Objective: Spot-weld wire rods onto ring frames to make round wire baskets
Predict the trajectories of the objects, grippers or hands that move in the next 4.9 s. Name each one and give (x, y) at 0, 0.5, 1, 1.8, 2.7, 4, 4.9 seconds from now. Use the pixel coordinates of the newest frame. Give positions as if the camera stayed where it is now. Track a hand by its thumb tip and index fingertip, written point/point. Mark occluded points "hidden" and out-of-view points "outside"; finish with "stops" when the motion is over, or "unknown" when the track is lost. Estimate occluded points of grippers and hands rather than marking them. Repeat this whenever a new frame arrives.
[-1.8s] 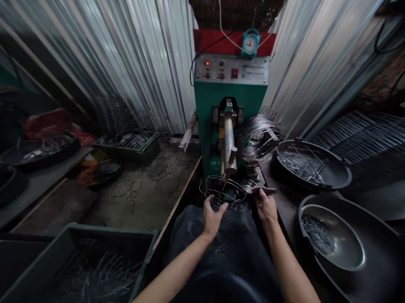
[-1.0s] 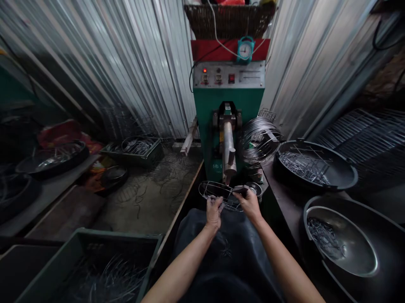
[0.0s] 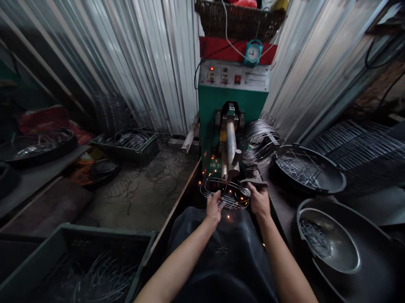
flat metal hand tool: (254, 183) (261, 195) (245, 189) (242, 184) (263, 192) (259, 200) (255, 203)
left hand: (219, 191)/(216, 194) (216, 192)/(216, 195) (206, 194)/(210, 198) (204, 190)/(209, 196) (232, 211)/(226, 201) (228, 209)/(227, 202) (229, 209)/(228, 202)
right hand: (244, 184)/(244, 183) (254, 195)/(252, 192) (238, 190)/(238, 190) (236, 185)/(236, 186) (257, 191)/(256, 188) (255, 204)/(252, 199) (250, 204)/(247, 201)

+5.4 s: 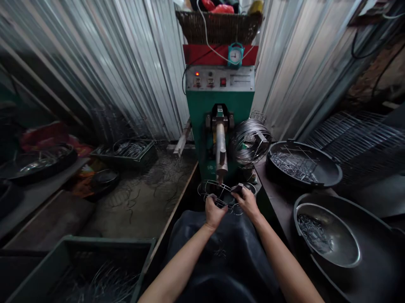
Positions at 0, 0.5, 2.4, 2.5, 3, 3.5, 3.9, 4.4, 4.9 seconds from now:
round wire basket: (220, 195) (218, 193) (215, 199) (215, 201) (210, 212) (218, 224) (220, 227) (219, 229) (214, 228)
flat metal hand tool: (237, 189) (233, 187) hidden (256, 194) (235, 214) (240, 228) (243, 224) (243, 224) (240, 227)
left hand: (225, 204)/(217, 198) (221, 201)/(213, 195) (211, 201)/(202, 200) (210, 203)/(201, 199) (204, 208)/(197, 199) (214, 219)/(205, 207) (215, 224)/(207, 211) (215, 226)/(207, 213) (211, 227)/(202, 215)

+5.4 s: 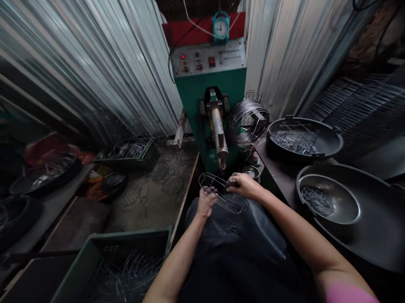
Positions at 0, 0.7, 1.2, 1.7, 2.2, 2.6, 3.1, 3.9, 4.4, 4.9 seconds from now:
round wire basket: (221, 193) (220, 185) (221, 184) (223, 184) (221, 178) stops
flat metal hand tool: (232, 183) (255, 175) (265, 189) (249, 183) (240, 176) (234, 170) (234, 167) (258, 162) (238, 170) (238, 170)
left hand: (215, 194)/(207, 188) (217, 189)/(207, 185) (220, 188)/(208, 184) (224, 189)/(213, 185) (222, 185)/(211, 182) (221, 181)/(210, 179) (222, 181)/(211, 179) (216, 181)/(208, 182) (215, 182)/(210, 183) (216, 180)/(213, 182)
right hand: (228, 191)/(228, 189) (248, 179)/(247, 176) (259, 192)/(259, 188) (242, 185)/(243, 180) (233, 178)/(233, 176) (228, 172)/(229, 170) (228, 169)/(230, 169) (250, 166)/(249, 162) (235, 170)/(233, 169) (235, 171)/(233, 168)

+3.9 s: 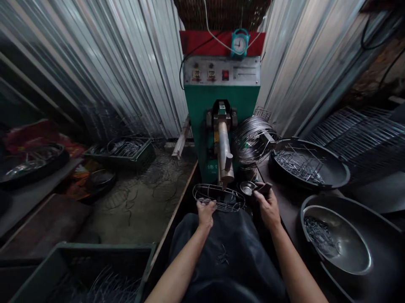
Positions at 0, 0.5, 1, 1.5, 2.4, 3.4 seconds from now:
round wire basket: (219, 197) (218, 198) (221, 198) (224, 197) (225, 210) (224, 202)
flat metal hand tool: (263, 189) (239, 193) (239, 193) (237, 190) (238, 207) (236, 198)
left hand: (213, 202)/(204, 200) (211, 202)/(206, 202) (213, 201)/(209, 201) (213, 196)/(214, 190) (221, 222)/(217, 209) (214, 208)/(221, 198)
right hand: (254, 193)/(253, 187) (236, 194)/(234, 191) (236, 195)/(233, 191) (234, 193)/(231, 190) (234, 208)/(231, 204) (233, 198)/(232, 195)

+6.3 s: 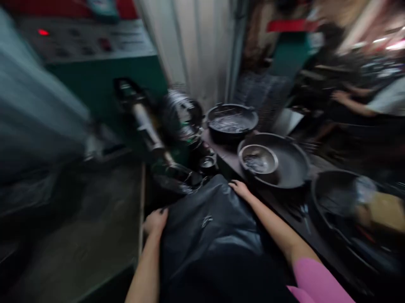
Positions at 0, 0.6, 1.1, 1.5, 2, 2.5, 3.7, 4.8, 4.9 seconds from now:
round wire basket: (176, 178) (176, 178) (176, 178) (176, 178) (176, 178) (176, 178) (179, 179) (176, 227) (178, 226)
right hand: (229, 186)/(229, 185) (225, 180)/(225, 179) (205, 229)/(203, 230) (207, 227)/(208, 228) (208, 228)/(208, 230) (209, 221)/(204, 222) unknown

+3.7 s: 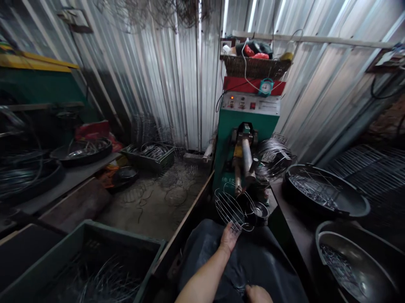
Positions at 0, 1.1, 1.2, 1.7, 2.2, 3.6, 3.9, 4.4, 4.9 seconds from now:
round wire basket: (235, 209) (215, 254) (216, 254) (229, 222) (229, 205) (233, 215) (233, 210) (230, 192) (232, 187)
left hand: (230, 222)/(231, 223) (201, 250)/(190, 242) (201, 247)/(190, 241) (207, 237)/(200, 217) (210, 211)/(209, 197) (213, 215)/(208, 211) (217, 210)/(210, 210) (215, 190)/(208, 194) (216, 184)/(209, 188)

